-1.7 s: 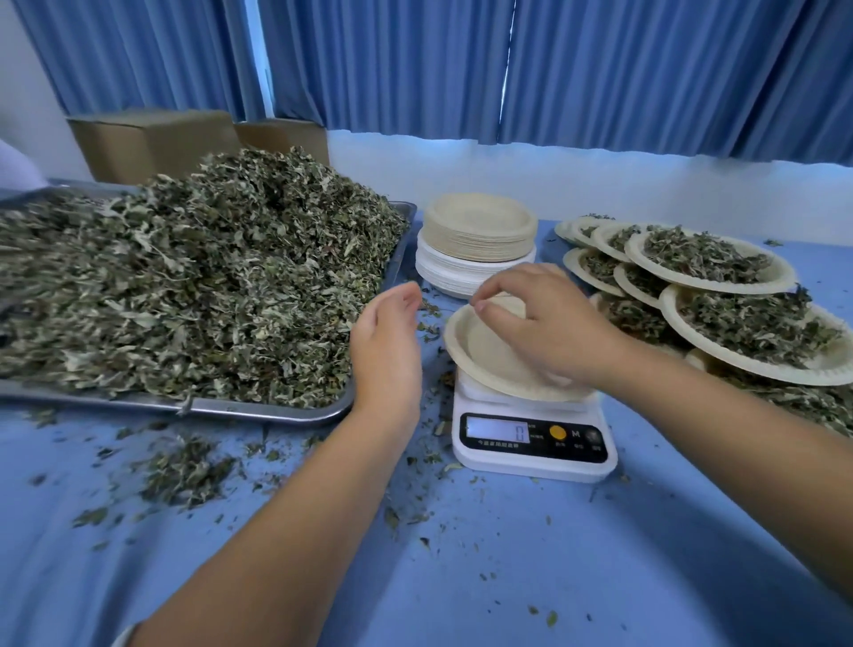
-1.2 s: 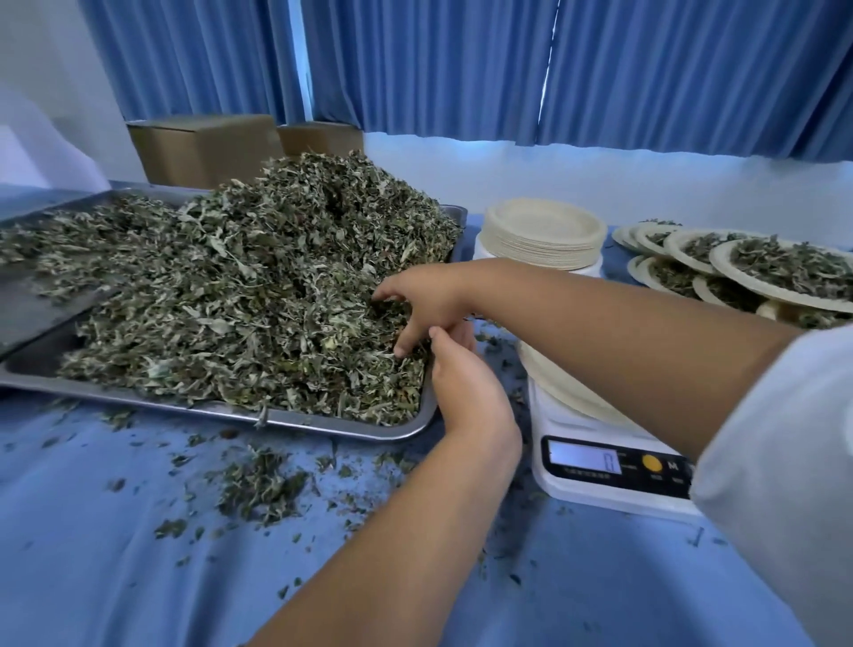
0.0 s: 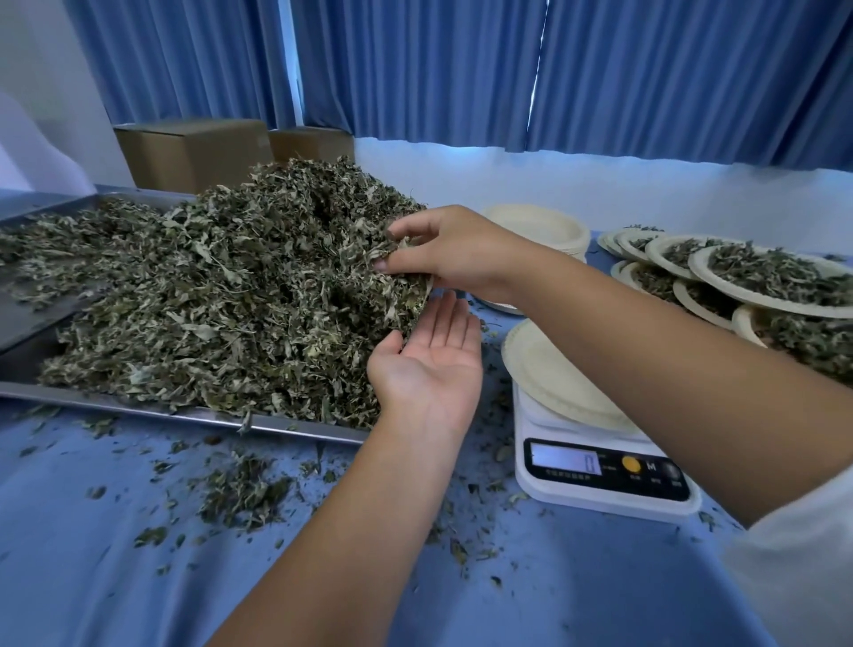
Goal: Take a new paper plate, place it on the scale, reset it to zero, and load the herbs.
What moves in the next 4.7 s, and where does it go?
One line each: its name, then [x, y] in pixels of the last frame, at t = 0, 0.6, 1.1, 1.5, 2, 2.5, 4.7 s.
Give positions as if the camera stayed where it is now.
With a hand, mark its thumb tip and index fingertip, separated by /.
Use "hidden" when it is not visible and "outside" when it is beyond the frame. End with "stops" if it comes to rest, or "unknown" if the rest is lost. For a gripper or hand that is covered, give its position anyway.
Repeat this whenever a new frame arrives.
clump of dried herbs: [403, 273] [544, 243] [591, 342] [585, 371] stops
left hand: [404, 320]/[454, 294] [445, 312]/[513, 309] [428, 308]/[488, 309] [415, 311]/[473, 316] [411, 314]/[461, 320] [416, 311]/[468, 318] [420, 317]/[466, 300]
right hand: [369, 266]/[379, 237] [520, 251]/[529, 226] [573, 343]/[563, 315] [574, 325]/[566, 313] [565, 349]/[574, 343] [538, 308]/[532, 312] [483, 253]/[493, 248]

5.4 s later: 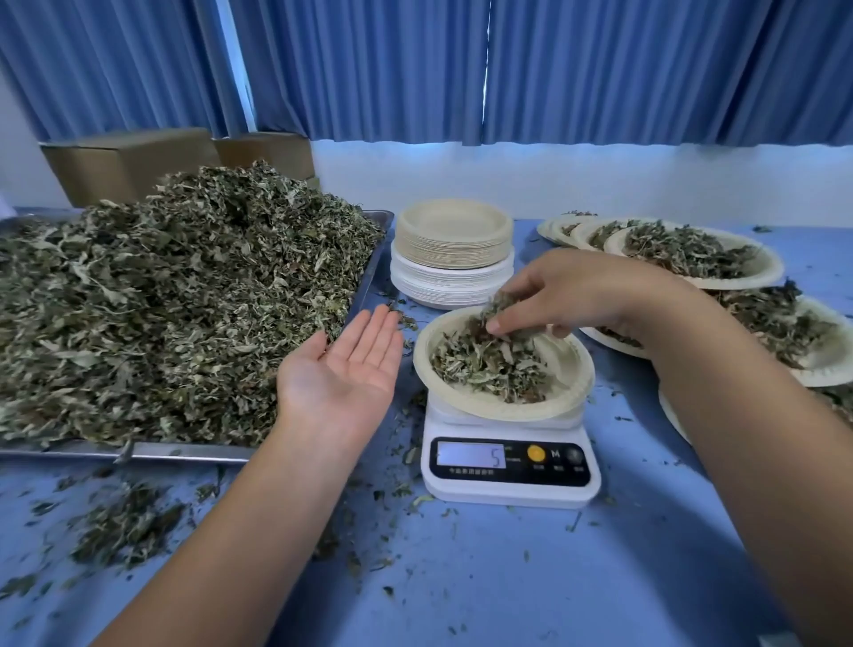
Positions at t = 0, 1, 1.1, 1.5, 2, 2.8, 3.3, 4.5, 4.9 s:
small clump of dried herbs: [507, 324] [506, 342] [509, 346] hidden hidden hidden hidden hidden hidden
pinch of dried herbs: hidden hidden hidden hidden hidden hidden hidden [303, 316] [366, 266]
left hand: [333, 328]/[384, 314] [335, 329]/[386, 317] [335, 330]/[385, 317] [333, 328]/[385, 317] [333, 327]/[385, 315] [409, 346]/[408, 337] [353, 336]/[393, 341] [321, 334]/[378, 316] [318, 329]/[374, 314]
right hand: [483, 327]/[498, 333] [501, 298]/[481, 325] [495, 311]/[480, 336] [480, 285]/[465, 300] [468, 288]/[454, 300] [564, 300]/[535, 303] [457, 304]/[442, 310] [298, 313]/[300, 308] [358, 272]/[360, 268]

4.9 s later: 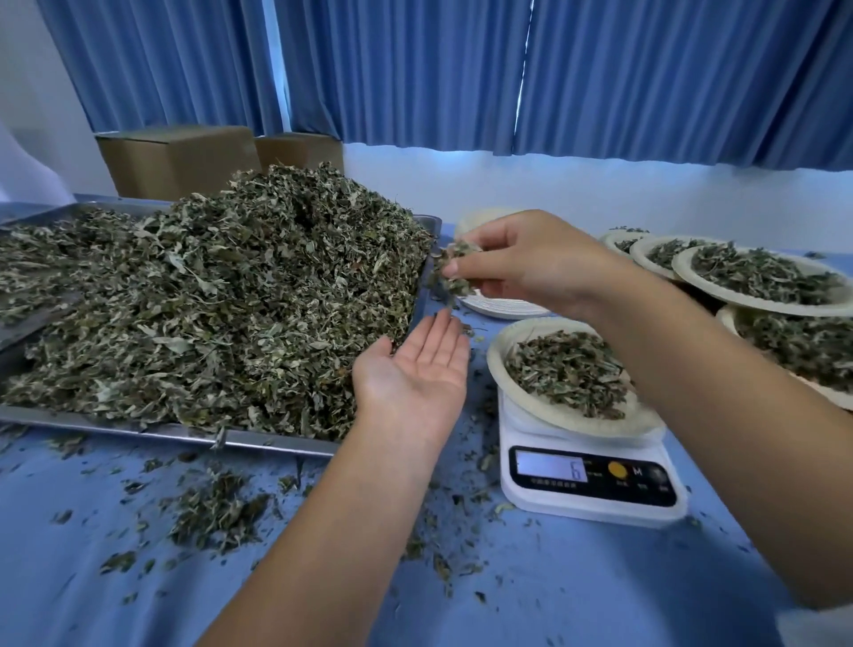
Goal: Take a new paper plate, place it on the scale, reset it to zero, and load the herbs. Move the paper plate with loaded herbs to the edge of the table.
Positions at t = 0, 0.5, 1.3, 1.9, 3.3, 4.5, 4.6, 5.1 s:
beige paper plate: [576, 376] [576, 376] [576, 376] [576, 376] [573, 373] outside outside outside
clump of dried herbs: [568, 372] [568, 372] [568, 372] [568, 372] [567, 371] outside outside outside
pinch of dried herbs: [453, 271] [602, 338] [578, 384] [575, 381] hidden hidden hidden hidden
left hand: [395, 330]/[452, 318] [404, 330]/[460, 323] [403, 332]/[460, 324] [405, 332]/[462, 323] [504, 352]/[509, 354] outside outside outside
right hand: [445, 277]/[446, 273] [586, 344]/[582, 334] [554, 371]/[542, 379] [547, 355]/[537, 372] [644, 334]/[629, 345] outside outside outside

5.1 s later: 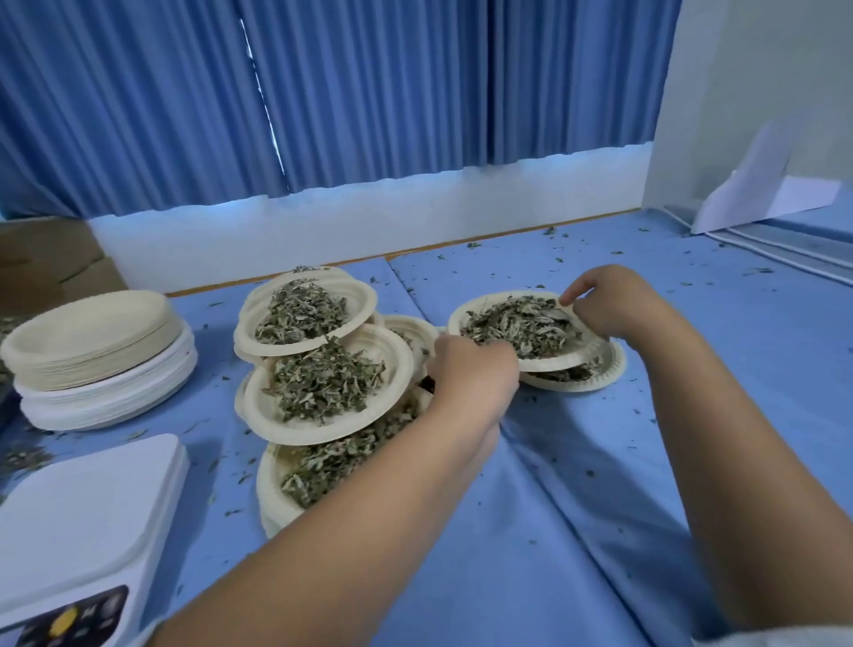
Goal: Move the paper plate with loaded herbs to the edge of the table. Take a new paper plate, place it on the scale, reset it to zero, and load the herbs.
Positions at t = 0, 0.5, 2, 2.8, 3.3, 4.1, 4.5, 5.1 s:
beige paper plate: [525, 330] [518, 342] [497, 342] [386, 364] stops
clump of dried herbs: [520, 327] [513, 337] hidden [439, 346] stops
beige paper plate: hidden hidden hidden hidden hidden hidden [41, 328] outside
beige paper plate: [88, 330] [88, 330] [88, 330] [88, 330] [88, 330] [89, 325] [87, 313] [2, 361]
left hand: [506, 349]/[477, 335] [514, 352]/[507, 348] [467, 358]/[477, 347] outside outside outside outside outside
right hand: [590, 302]/[559, 307] [583, 329]/[570, 327] [479, 315]/[479, 315] [78, 399]/[73, 404] [65, 346]/[70, 338] [83, 342]/[91, 344] [98, 335]/[81, 325] outside

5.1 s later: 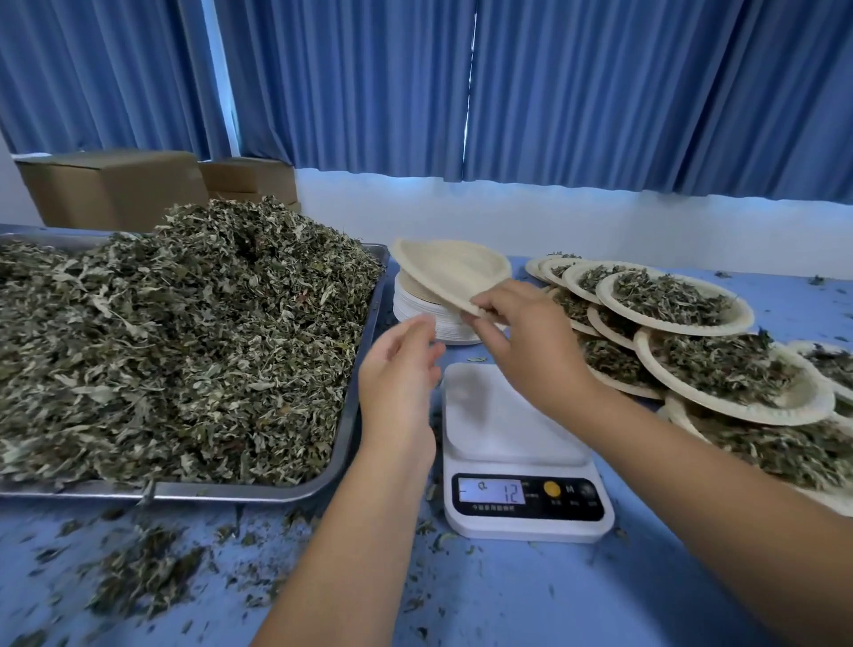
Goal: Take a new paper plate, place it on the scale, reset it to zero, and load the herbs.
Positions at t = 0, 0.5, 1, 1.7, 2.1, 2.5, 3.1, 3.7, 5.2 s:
beige paper plate: [452, 276] [484, 325] [478, 324] [484, 314] [480, 319] [492, 363] [472, 402] [510, 394] [503, 402]
beige paper plate: [453, 272] [498, 322] [499, 324] [514, 315] [518, 309] [509, 329] [509, 366] [472, 265] [453, 263]
left hand: [431, 316]/[433, 316] [494, 339]/[507, 337] [499, 354]/[513, 353] [543, 372]/[541, 375] [528, 371]/[528, 371] [461, 359]/[468, 367] [430, 398]/[421, 422] [457, 387]/[443, 387] [386, 336]/[396, 340]
right hand: [473, 314]/[469, 308] [520, 367]/[519, 366] [521, 382]/[509, 379] [545, 372]/[518, 368] [557, 360]/[531, 354] [579, 338]/[558, 327] [556, 418]/[533, 380] [507, 283]/[495, 281] [391, 308]/[385, 283]

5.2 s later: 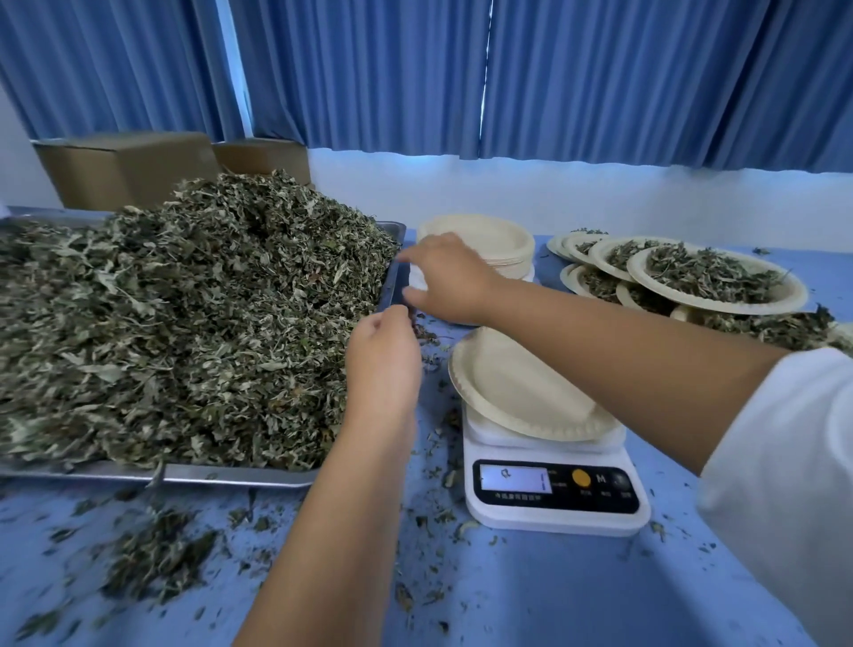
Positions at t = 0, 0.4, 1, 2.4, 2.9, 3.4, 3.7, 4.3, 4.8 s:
clump of dried herbs: hidden [309, 334] [289, 328] [507, 271] [524, 250] [316, 279] [303, 332] hidden hidden
right hand: [408, 286]/[400, 259] [329, 343]/[289, 313] [308, 315]/[292, 300] [512, 271]/[518, 251] [533, 248]/[536, 229] [311, 272]/[326, 256] [307, 345]/[311, 330] [489, 298]/[480, 317] [629, 367]/[618, 435]

